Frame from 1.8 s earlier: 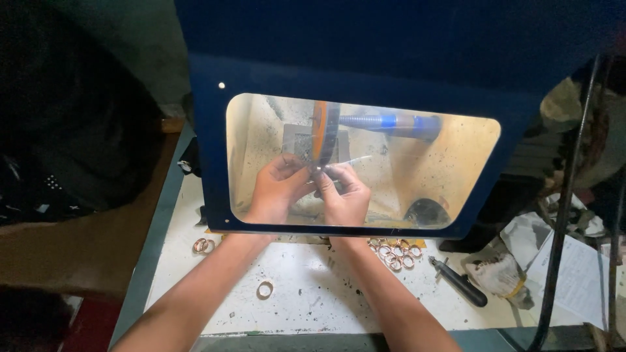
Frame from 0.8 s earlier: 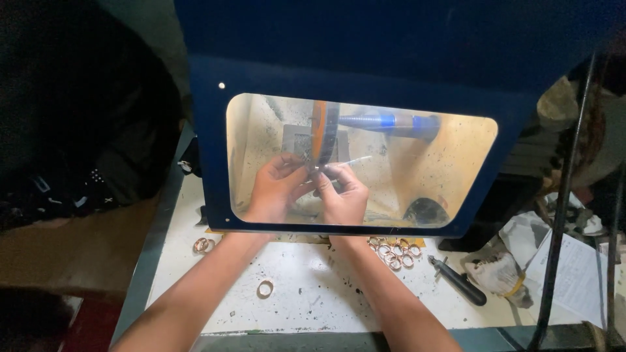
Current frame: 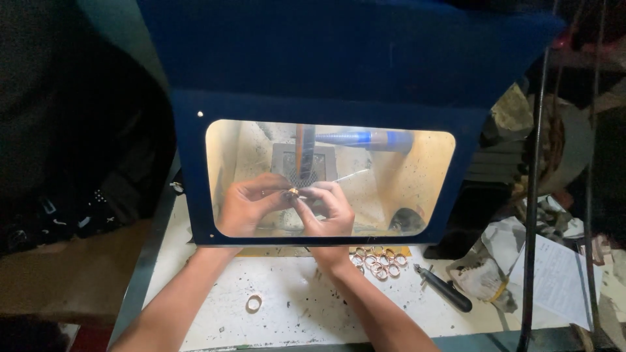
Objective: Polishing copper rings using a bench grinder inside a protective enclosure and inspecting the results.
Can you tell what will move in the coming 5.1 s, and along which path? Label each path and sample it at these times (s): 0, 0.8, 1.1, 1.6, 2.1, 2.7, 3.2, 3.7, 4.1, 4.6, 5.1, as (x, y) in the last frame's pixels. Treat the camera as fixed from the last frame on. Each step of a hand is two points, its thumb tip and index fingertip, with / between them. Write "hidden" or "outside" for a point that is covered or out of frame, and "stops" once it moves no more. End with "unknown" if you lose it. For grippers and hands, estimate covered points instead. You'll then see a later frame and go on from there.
copper ring: (293, 193) (302, 185) (301, 185) (302, 186) (302, 183) (303, 183) (302, 184) (301, 185) (299, 190) (300, 191) (302, 185)
left hand: (294, 194)/(294, 184) (303, 181)/(289, 180) (301, 180)/(288, 183) (302, 181)/(287, 185) (303, 182)/(289, 184) (300, 180)/(289, 183) (301, 183)/(289, 184) (301, 181)/(290, 181) (295, 197)/(280, 193) (298, 190)/(282, 174) (302, 181)/(292, 169)
right hand: (291, 197)/(299, 191) (301, 188)/(300, 185) (296, 187)/(299, 183) (301, 183)/(300, 181) (300, 181)/(299, 179) (299, 185)/(300, 180) (302, 184)/(301, 179) (297, 184)/(298, 182) (300, 189)/(299, 184) (295, 196)/(299, 191) (300, 189)/(303, 183)

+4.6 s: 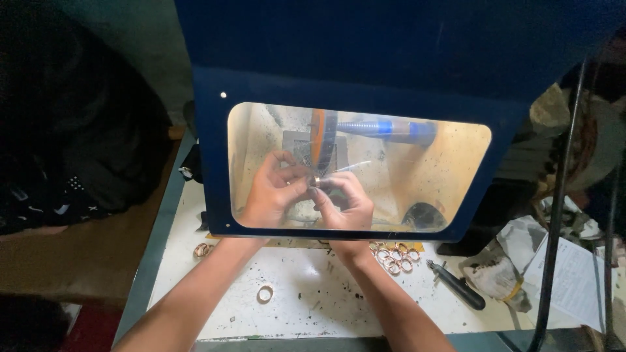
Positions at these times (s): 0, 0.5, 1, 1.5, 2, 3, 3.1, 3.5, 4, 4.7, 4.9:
copper ring: (316, 182) (318, 176) (321, 188) (383, 257) hidden hidden hidden hidden hidden hidden hidden
copper ring: (265, 293) (265, 293) (265, 293) (265, 293) (275, 245) (291, 168) stops
green polishing compound bar: hidden hidden (335, 199) (335, 199) (335, 199) (335, 199) (335, 199) (337, 199) (327, 184) (330, 182) (330, 180)
left hand: (314, 181)/(297, 163) (319, 171)/(307, 158) (301, 167)/(295, 161) (292, 166)/(293, 165) (292, 167)/(291, 166) stops
right hand: (312, 187)/(316, 182) (315, 180)/(318, 174) (316, 195)/(321, 190) (383, 264)/(392, 247) (268, 289)/(269, 298) (340, 199)/(328, 176) (340, 208)/(324, 189) (340, 214)/(332, 188) (314, 193)/(327, 171) (315, 185)/(332, 175) (316, 184)/(335, 174)

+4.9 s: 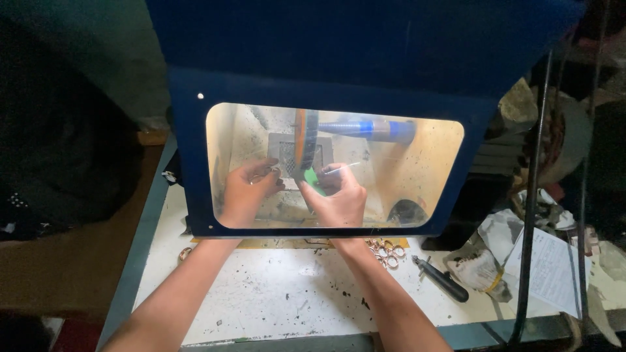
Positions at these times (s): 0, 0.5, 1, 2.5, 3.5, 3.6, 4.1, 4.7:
copper ring: (275, 168) (286, 171) (296, 177) (303, 177) (294, 178) stops
green polishing compound bar: (312, 179) (319, 191) hidden hidden hidden hidden hidden hidden
left hand: (280, 172)/(277, 157) (287, 175)/(280, 162) (296, 178)/(292, 164) (305, 173)/(300, 163) (299, 176)/(294, 170) (295, 176)/(292, 175) (298, 175)/(292, 166) (297, 176)/(290, 168)
right hand: (300, 185)/(319, 174) (320, 200)/(324, 187) (294, 191)/(296, 173) (309, 173)/(301, 169) (295, 183)/(294, 173) (302, 178)/(297, 171) (296, 181)/(295, 172) (296, 180)/(295, 169)

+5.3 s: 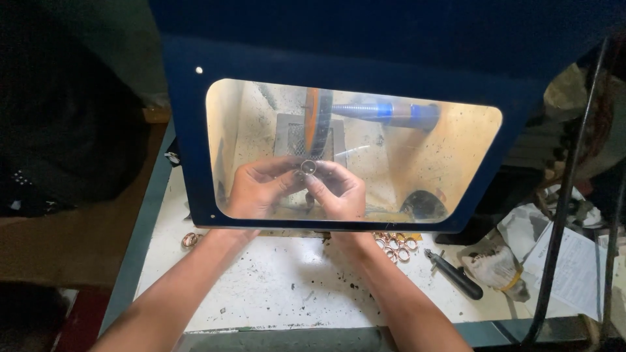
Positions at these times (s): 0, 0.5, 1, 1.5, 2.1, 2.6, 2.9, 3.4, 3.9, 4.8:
left hand: (307, 169)/(304, 155) (310, 158)/(305, 146) (302, 163)/(298, 145) (306, 175)/(302, 150) (307, 159)/(297, 153) (304, 154)/(294, 150) (299, 165)/(287, 149) (305, 176)/(305, 156) (309, 159)/(302, 154) (305, 162)/(302, 156)
right hand: (304, 175)/(307, 160) (308, 168)/(308, 157) (298, 169)/(299, 152) (303, 178)/(301, 163) (310, 161)/(309, 154) (305, 163)/(305, 154) (297, 172)/(297, 158) (303, 178)/(303, 160) (314, 164)/(309, 156) (303, 169)/(298, 160)

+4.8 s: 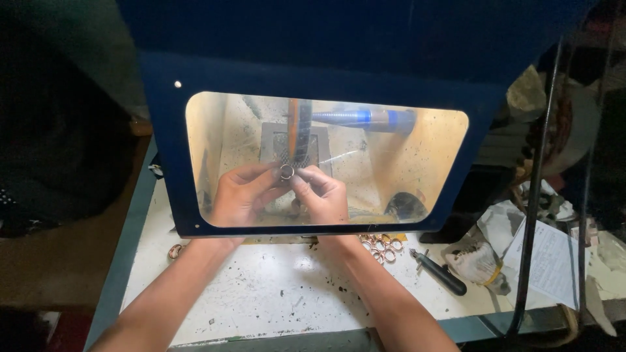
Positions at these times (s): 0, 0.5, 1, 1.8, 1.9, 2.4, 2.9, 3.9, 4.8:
right hand: (287, 176)/(283, 167) (285, 172)/(282, 162) (288, 171)/(284, 161) (295, 173)/(290, 167) (299, 170)/(292, 165) (294, 172)/(291, 163) (295, 172)/(288, 166) (294, 177)/(288, 165) (299, 171)/(295, 165)

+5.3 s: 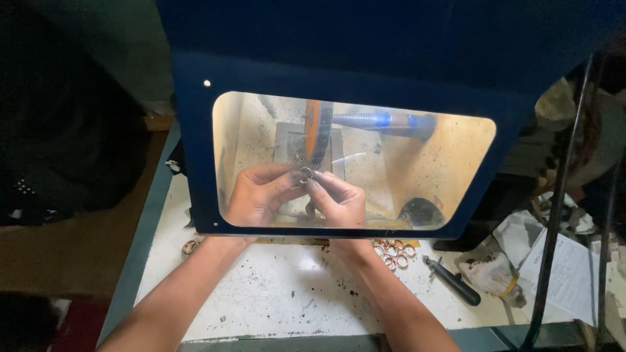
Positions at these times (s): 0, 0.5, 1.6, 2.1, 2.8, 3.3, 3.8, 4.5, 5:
copper ring: (305, 175) (303, 167) (305, 171) (306, 172) (302, 171) (290, 171) (291, 170) (289, 167) (293, 166)
green polishing compound bar: hidden hidden hidden hidden hidden (326, 186) (315, 177) (322, 176) hidden
left hand: (308, 171)/(307, 161) (307, 167)/(302, 152) (306, 167)/(298, 154) (308, 167)/(299, 160) (303, 171)/(292, 157) (290, 172)/(284, 157) (290, 171)/(285, 158) (288, 170)/(283, 158) (294, 172)/(286, 160)
right hand: (307, 182)/(305, 167) (302, 173)/(300, 159) (306, 172)/(303, 162) (310, 173)/(304, 164) (309, 173)/(305, 165) (327, 196)/(330, 181) (292, 183)/(310, 168) (307, 181)/(322, 165) (306, 185)/(311, 171)

